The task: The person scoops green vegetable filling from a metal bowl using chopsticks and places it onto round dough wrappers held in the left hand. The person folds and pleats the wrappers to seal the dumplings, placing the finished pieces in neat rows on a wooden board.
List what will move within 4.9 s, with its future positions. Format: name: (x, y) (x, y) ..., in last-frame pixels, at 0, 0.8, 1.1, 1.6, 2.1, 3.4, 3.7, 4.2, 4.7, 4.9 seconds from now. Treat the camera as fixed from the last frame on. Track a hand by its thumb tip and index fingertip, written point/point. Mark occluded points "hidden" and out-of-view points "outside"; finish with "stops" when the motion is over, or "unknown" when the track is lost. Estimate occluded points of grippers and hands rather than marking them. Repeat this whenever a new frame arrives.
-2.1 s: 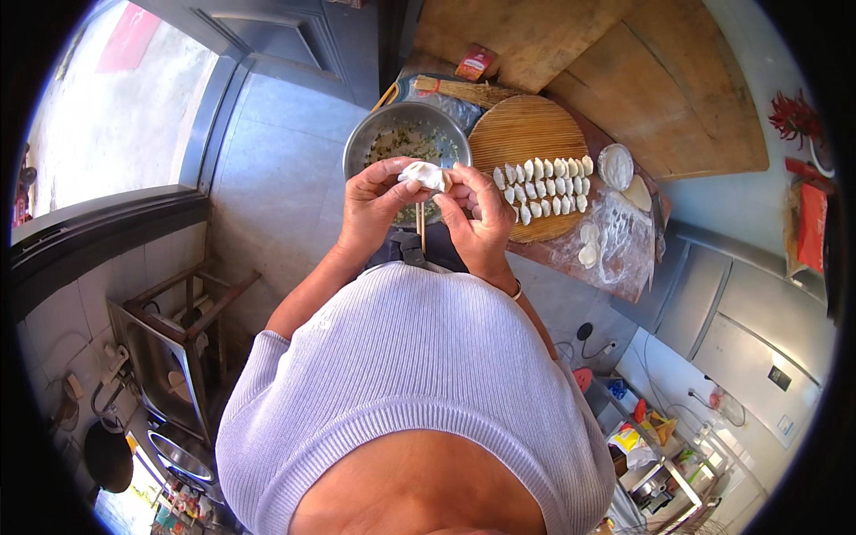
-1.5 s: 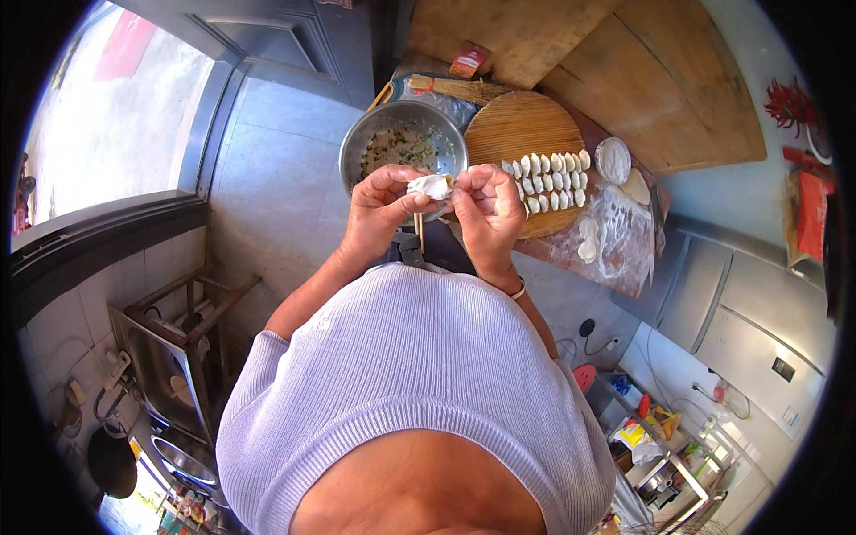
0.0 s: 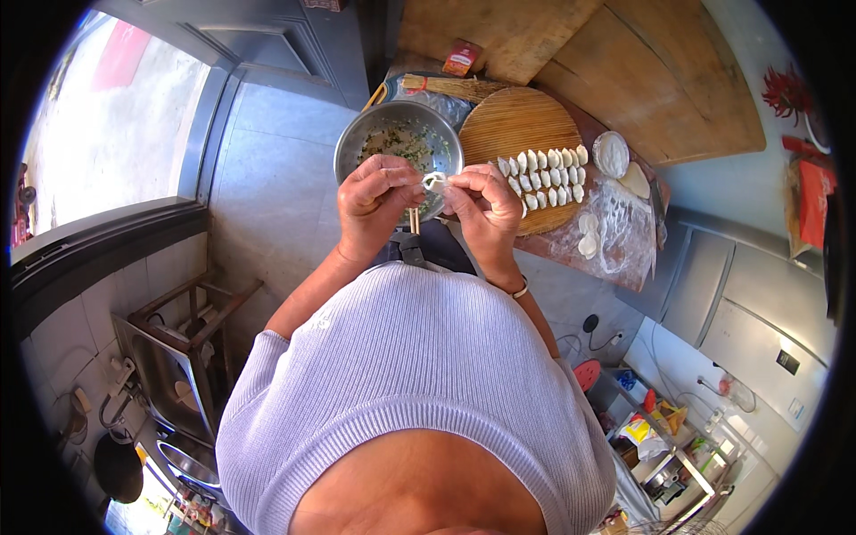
white pleated dumpling: (433, 182) (415, 174) (412, 173) (416, 179) (426, 179) (495, 211) stops
left hand: (416, 188)/(416, 179) (412, 191)/(407, 172) (409, 189)/(407, 177) (413, 186)/(412, 176) (414, 190)/(418, 162) (435, 217)/(443, 197) (441, 212)/(451, 194) (441, 217)/(449, 200) (450, 219)/(456, 202) (448, 228)/(452, 207)
right hand: (443, 192)/(452, 182) (426, 186)/(434, 176) (424, 185)/(430, 173) (426, 182)/(427, 172) (442, 189)/(450, 162) (490, 217)/(494, 216) (498, 216)/(503, 219) (578, 251)/(590, 252) (568, 249)/(571, 254) (571, 252)/(572, 258)

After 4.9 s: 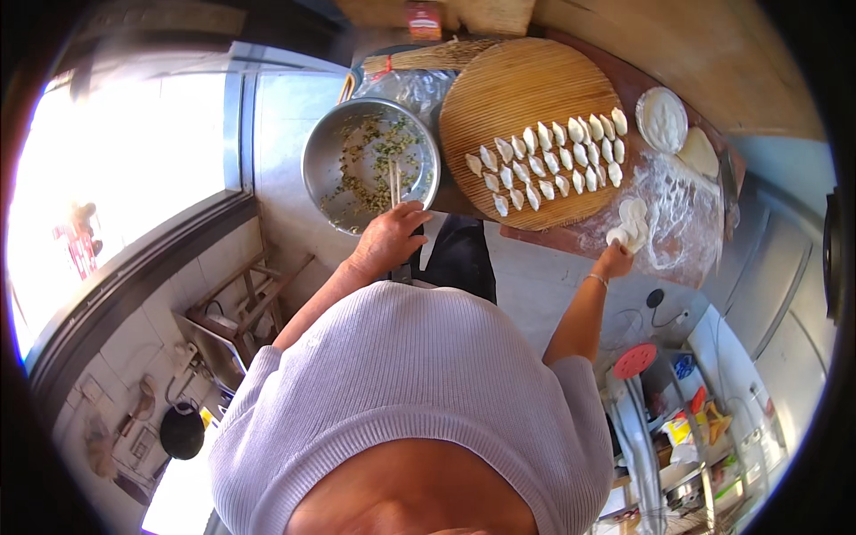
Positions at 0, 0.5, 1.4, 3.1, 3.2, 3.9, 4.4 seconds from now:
white dumpling wrapper: (621, 238) (571, 217) (300, 219) (304, 232) (307, 233) (308, 234) (346, 229)
pair of wooden chopsticks: (395, 190) (395, 190) (404, 206) (403, 228) (402, 227) (415, 227) (432, 231)
left hand: (421, 242)/(426, 217) (407, 242)/(412, 221) (297, 205)/(305, 198) (304, 217)/(312, 213) (306, 218)/(313, 213) (306, 218)/(313, 216) (351, 228)/(355, 213)
right hand: (615, 238)/(616, 245) (576, 223)/(593, 213) (386, 220)/(391, 214) (407, 225)/(402, 227) (409, 224)/(403, 226) (434, 219)/(424, 224) (451, 230)/(440, 230)

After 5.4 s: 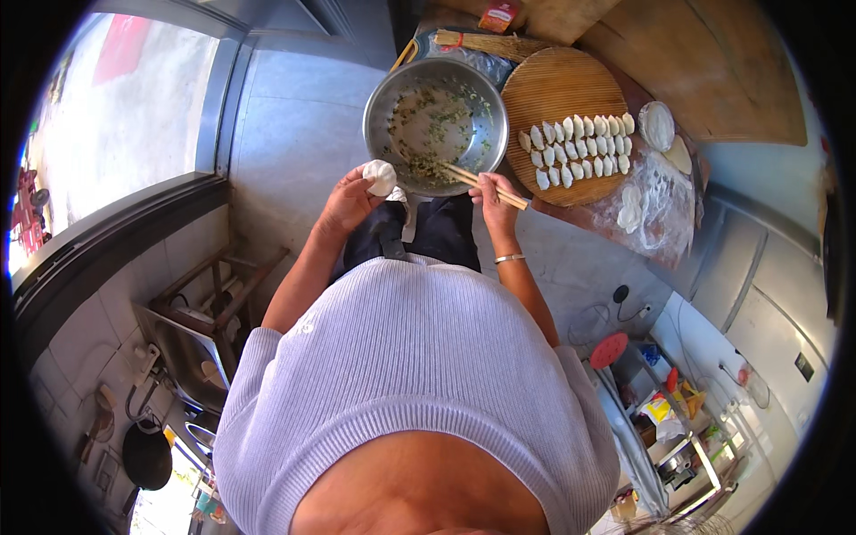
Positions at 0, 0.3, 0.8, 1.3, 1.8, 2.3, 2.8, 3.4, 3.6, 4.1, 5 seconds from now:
white dumpling wrapper: (379, 178) (380, 189) (376, 187) (378, 189) (376, 185) (374, 184) (374, 187) (397, 174) (414, 159) stops
pair of wooden chopsticks: (483, 186) (470, 177) (476, 178) (473, 182) (469, 179) (474, 174) (464, 167) (484, 180) (486, 201) (505, 191) (458, 189)
left hand: (372, 175)/(382, 164) (369, 176)/(383, 175) (369, 179)/(382, 172) (372, 181)/(385, 175) (369, 179)/(380, 172) (367, 178)/(378, 169) (367, 181)/(378, 172) (390, 174)/(402, 160) (410, 164)/(420, 145) (404, 175)/(420, 147) (397, 165)/(416, 148)
right hand: (482, 175)/(479, 177) (459, 171)/(459, 167) (475, 166)/(468, 170) (488, 171)/(478, 176) (480, 168)/(471, 172) (489, 163)/(479, 167) (460, 155)/(454, 159) (504, 171)/(492, 174) (486, 197)/(485, 192) (548, 186)/(527, 189) (463, 199)/(458, 192)

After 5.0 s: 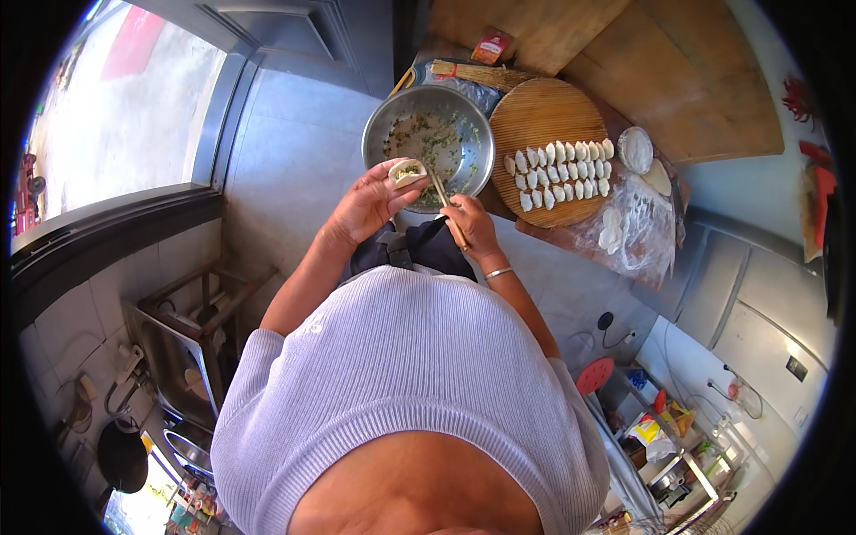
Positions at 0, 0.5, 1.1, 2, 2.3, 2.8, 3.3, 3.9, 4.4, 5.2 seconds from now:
white dumpling wrapper: (408, 174) (440, 184) (443, 194) (457, 183) (458, 169) (473, 183) (470, 184) (480, 182) (540, 199) (576, 212)
left hand: (393, 176)/(411, 162) (443, 198)/(446, 173) (463, 210)/(458, 176) (459, 194)/(462, 170) (442, 173)/(443, 157) (454, 187)/(456, 177) (457, 181)/(459, 167) (476, 180)/(474, 164) (477, 194)/(492, 176) (485, 185)/(494, 174)
right hand: (451, 217)/(446, 210) (452, 207)/(467, 163) (455, 200)/(463, 187) (463, 184)/(472, 162) (475, 178)/(494, 135) (496, 178)/(505, 147) (485, 189)/(484, 164) (491, 178)/(495, 167) (487, 195)/(495, 182) (585, 211)/(586, 212)

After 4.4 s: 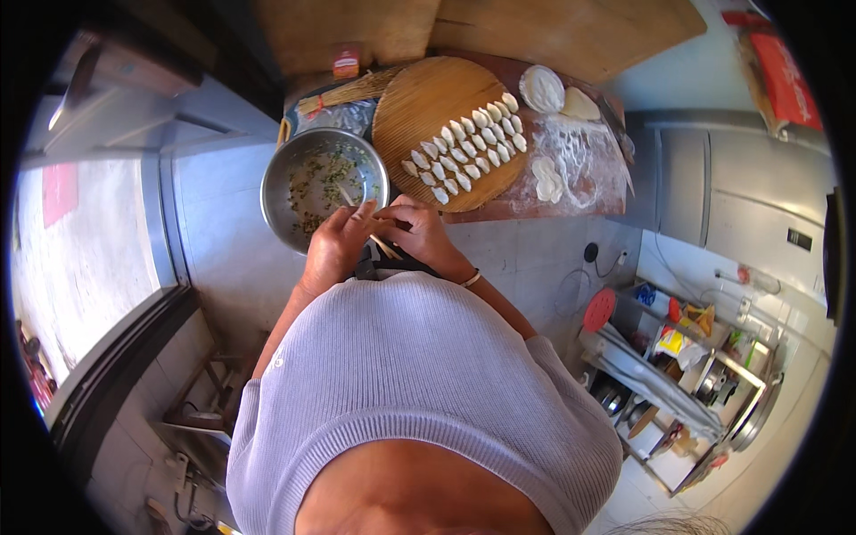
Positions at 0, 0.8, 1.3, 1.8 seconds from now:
white dumpling wrapper: (450, 191) (508, 173) stops
left hand: (368, 229)/(374, 207) (379, 212)/(384, 197) (395, 203)/(401, 189) (395, 209)/(400, 195)
right hand: (377, 226)/(380, 212) (514, 172)/(517, 171) (514, 173)/(523, 165) (538, 195)/(548, 192)

